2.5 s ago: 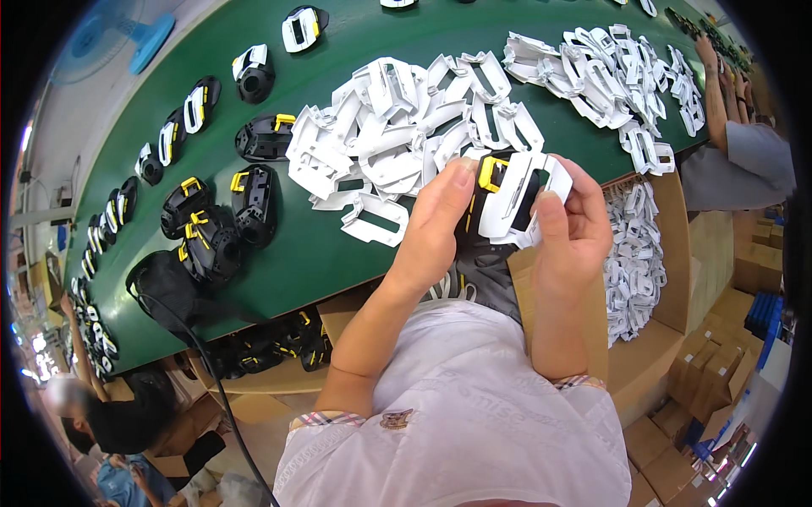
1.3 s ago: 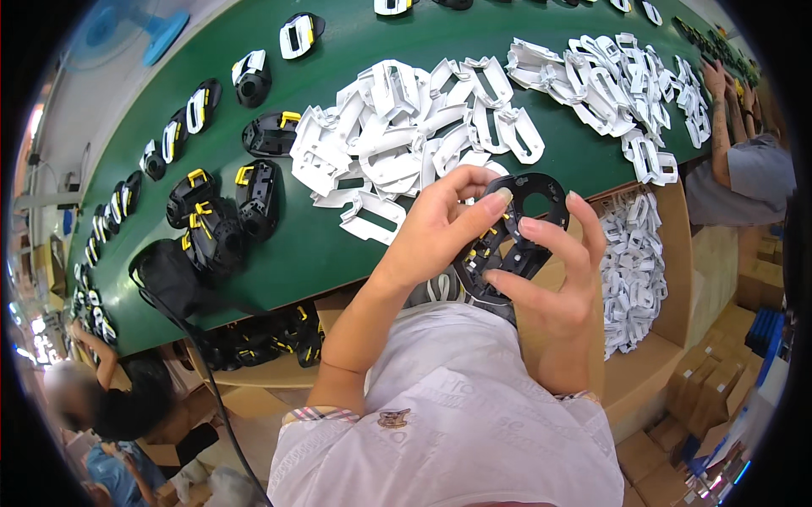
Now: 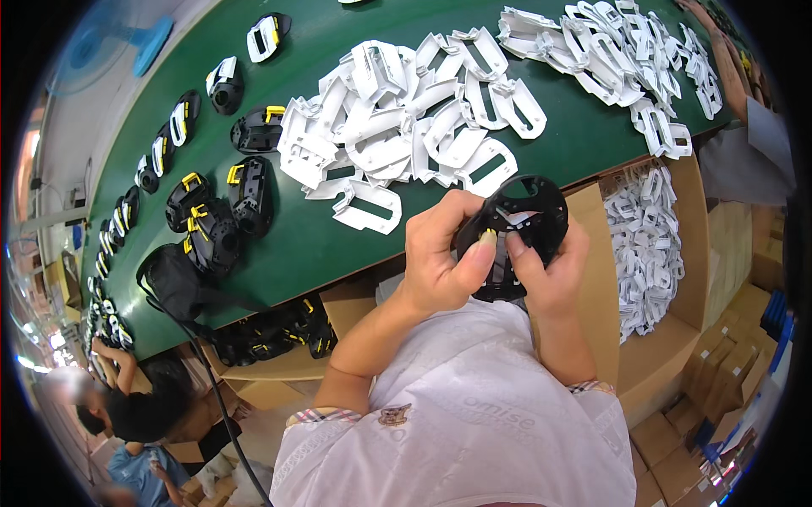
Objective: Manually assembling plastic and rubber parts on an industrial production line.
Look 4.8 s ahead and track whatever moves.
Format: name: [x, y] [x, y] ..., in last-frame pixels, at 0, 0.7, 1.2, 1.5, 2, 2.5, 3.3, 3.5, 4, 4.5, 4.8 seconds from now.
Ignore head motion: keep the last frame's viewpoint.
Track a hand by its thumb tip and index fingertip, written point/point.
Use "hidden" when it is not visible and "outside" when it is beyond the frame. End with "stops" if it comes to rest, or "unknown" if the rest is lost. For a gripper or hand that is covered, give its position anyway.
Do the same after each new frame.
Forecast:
black mouse shell with yellow buttons: [513, 236] [454, 184] [293, 3] [321, 24] [287, 29] stops
white slotted plastic cover: [516, 219] [452, 160] [347, 96] [299, 72] [244, 50] stops
white slotted plastic cover: [519, 108] [519, 108] [519, 108] [519, 108] [548, 105] [510, 206] [524, 231] [509, 257] [517, 233] [515, 227] [525, 231]
left hand: [493, 243]/[487, 223] [432, 166]/[438, 156] [296, 12]/outside [333, 32]/[317, 12] [448, 86]/[450, 62] [493, 180]/[496, 184] [522, 219]/[521, 234] [516, 214]/[513, 226] [514, 209]/[515, 222] [509, 201]/[511, 221] [517, 205]/[518, 224]
right hand: [515, 242]/[515, 213] [517, 234]/[512, 196] [545, 212]/[542, 193] [551, 168]/[552, 149] [550, 130]/[559, 120] [529, 217]/[528, 195] [528, 231]/[533, 241] [511, 260]/[519, 267] [536, 214]/[529, 230] [536, 214]/[525, 226] [539, 224]/[532, 232]

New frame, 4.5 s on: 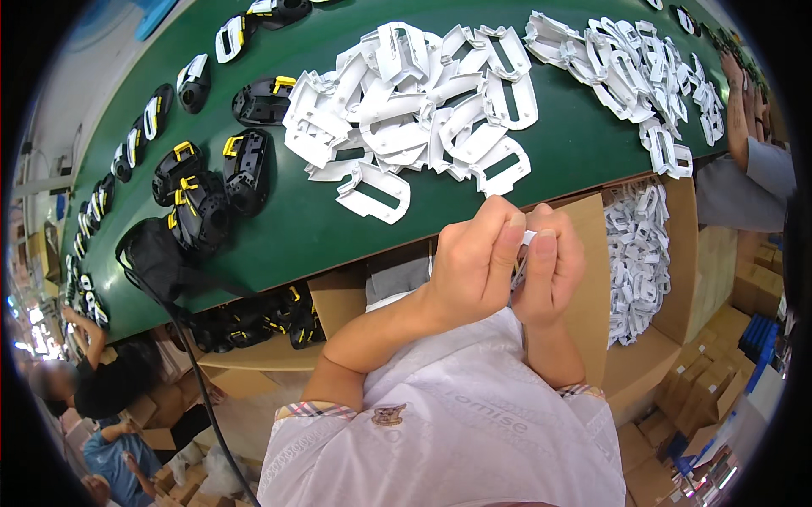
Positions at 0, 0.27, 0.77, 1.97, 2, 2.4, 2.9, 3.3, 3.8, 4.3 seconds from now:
white slotted plastic cover: [524, 252] [533, 256] [523, 241] hidden hidden hidden [558, 239] [563, 240] [567, 256] [578, 220]
black mouse shell with yellow buttons: outside outside outside outside outside outside outside outside outside [499, 196]
left hand: [518, 220]/[515, 238] [525, 224]/[522, 242] [522, 215]/[520, 230] [546, 222]/[545, 231] [545, 223]/[544, 231] [555, 244]/[566, 215] [600, 349]/[615, 324] outside outside [526, 249]/[485, 149]
right hand: [543, 236]/[528, 244] [545, 246]/[534, 250] [544, 232]/[530, 241] [568, 230]/[544, 239] [567, 231]/[544, 239] [587, 202]/[568, 212] [604, 207]/[590, 208] [600, 218]/[589, 215] [593, 232]/[589, 228] [624, 221]/[636, 184]

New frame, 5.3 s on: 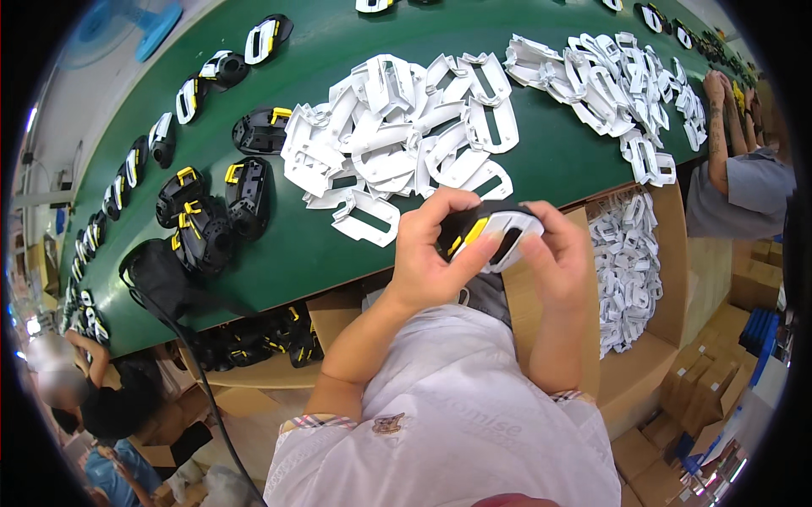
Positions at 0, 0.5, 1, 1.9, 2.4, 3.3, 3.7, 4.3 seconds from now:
white slotted plastic cover: [505, 238] [505, 271] [499, 306] [513, 295] [529, 285] [441, 331] [440, 324] [462, 276]
black mouse shell with yellow buttons: [480, 229] [486, 257] [501, 300] [506, 291] [525, 281] [437, 337] [439, 348] [456, 309]
left hand: [497, 233]/[481, 210] [497, 274]/[478, 237] [529, 331]/[493, 288] [510, 277]/[501, 277] [522, 275]/[515, 267] [441, 319]/[441, 308] [438, 326]/[444, 305] [447, 280]/[456, 263]
right hand: [528, 240]/[517, 214] [521, 272]/[515, 247] [508, 311]/[526, 300] [517, 299]/[520, 287] [529, 294]/[533, 274] [449, 340]/[444, 330] [447, 337]/[446, 317] [475, 288]/[465, 251]

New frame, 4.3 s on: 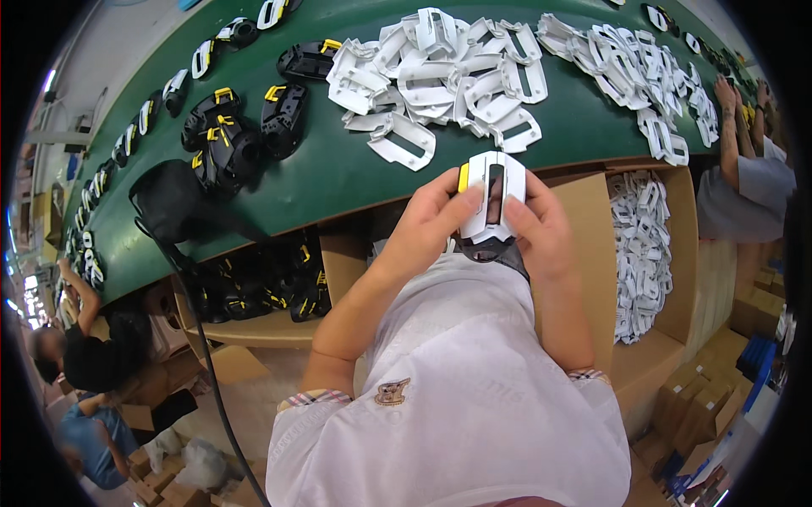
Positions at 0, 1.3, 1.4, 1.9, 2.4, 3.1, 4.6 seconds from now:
white slotted plastic cover: [492, 195] [485, 91] [472, 102] [485, 99] [499, 105] hidden [264, 14]
black mouse shell with yellow buttons: [488, 218] [493, 118] [477, 111] [490, 91] [506, 96] outside [275, 21]
white slotted plastic cover: [529, 79] [529, 79] [529, 79] [529, 79] [529, 79] [529, 79] [519, 149]
left hand: [479, 191]/[487, 185] [461, 102]/[461, 126] [440, 94]/[455, 108] [445, 82]/[454, 119] [468, 68]/[471, 102] outside [527, 136]/[517, 141]
right hand: [506, 206]/[495, 176] [515, 132]/[513, 105] [502, 135]/[502, 104] [495, 120]/[502, 92] [503, 129]/[504, 101] [552, 166]/[545, 137] [555, 120]/[544, 132]

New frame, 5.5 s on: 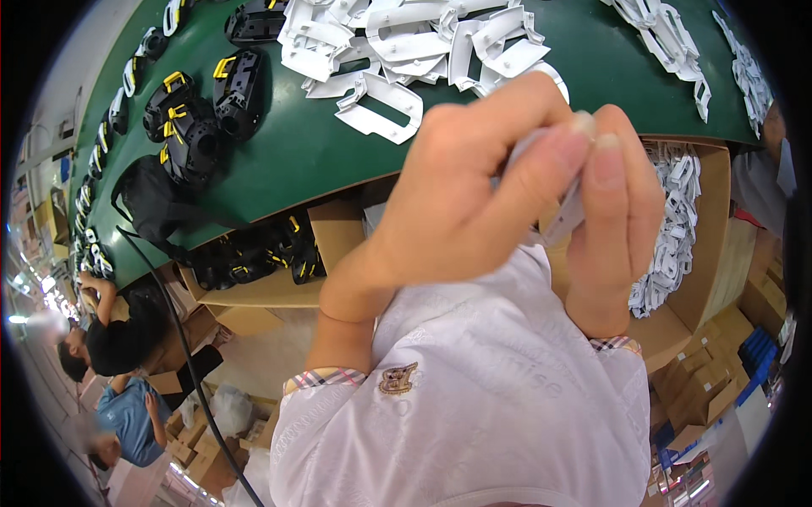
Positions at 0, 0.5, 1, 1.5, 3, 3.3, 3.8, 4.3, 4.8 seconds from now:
white slotted plastic cover: [548, 184] [561, 146] [556, 138] [565, 159] [586, 81] [588, 76] [638, 54] [503, 108] [512, 122]
black mouse shell with yellow buttons: hidden hidden hidden hidden hidden outside outside [453, 121] [472, 119]
left hand: [562, 129]/[551, 154] [545, 98]/[546, 123] [544, 105]/[545, 123] [555, 123]/[554, 139] outside outside outside [427, 77]/[478, 42] [512, 122]/[497, 109]
right hand: [610, 150]/[578, 174] [612, 106]/[566, 148] [577, 111]/[562, 147] [600, 129]/[574, 161] [599, 68]/[595, 80] [608, 60]/[601, 65] [654, 75]/[648, 58] [549, 103]/[540, 28] [540, 121]/[518, 81]

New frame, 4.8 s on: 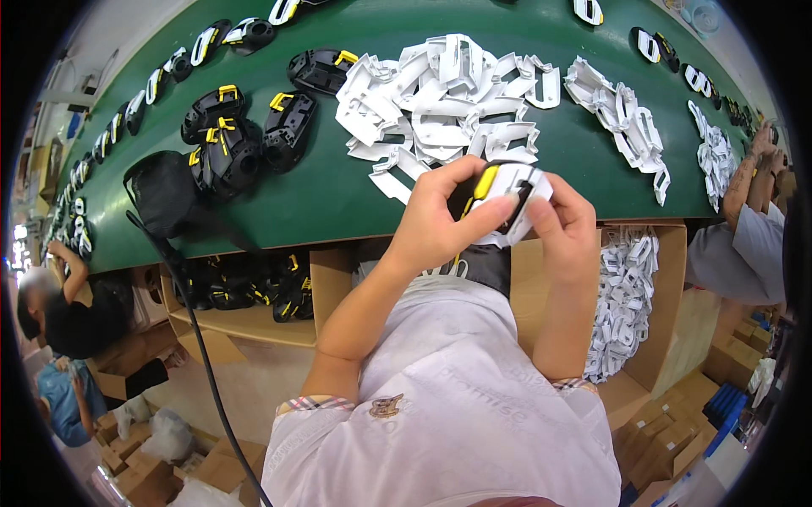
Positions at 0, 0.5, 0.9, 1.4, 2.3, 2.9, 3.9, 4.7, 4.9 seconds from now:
white slotted plastic cover: [515, 202] [526, 214] [517, 189] [516, 187] [517, 195] [506, 194] outside stops
black mouse shell with yellow buttons: [488, 196] [520, 188] [510, 179] [516, 198] [520, 206] [507, 205] outside stops
white slotted plastic cover: [520, 189] [520, 189] [520, 189] [520, 189] [520, 189] [520, 189] [520, 189] [515, 227] [484, 227]
left hand: [513, 202]/[501, 191] [503, 192]/[495, 138] [470, 159]/[498, 169] [498, 177]/[497, 187] [489, 185]/[486, 208] [491, 194]/[485, 181] [366, 8]/outside [514, 240]/[535, 204] [495, 233]/[501, 219]
right hand: [531, 203]/[518, 173] [530, 236]/[534, 210] [540, 243]/[519, 233] [529, 219]/[531, 176] [518, 217]/[539, 193] [509, 207]/[526, 189] [582, 192]/[588, 171] [513, 243]/[522, 197] [507, 243]/[511, 221]

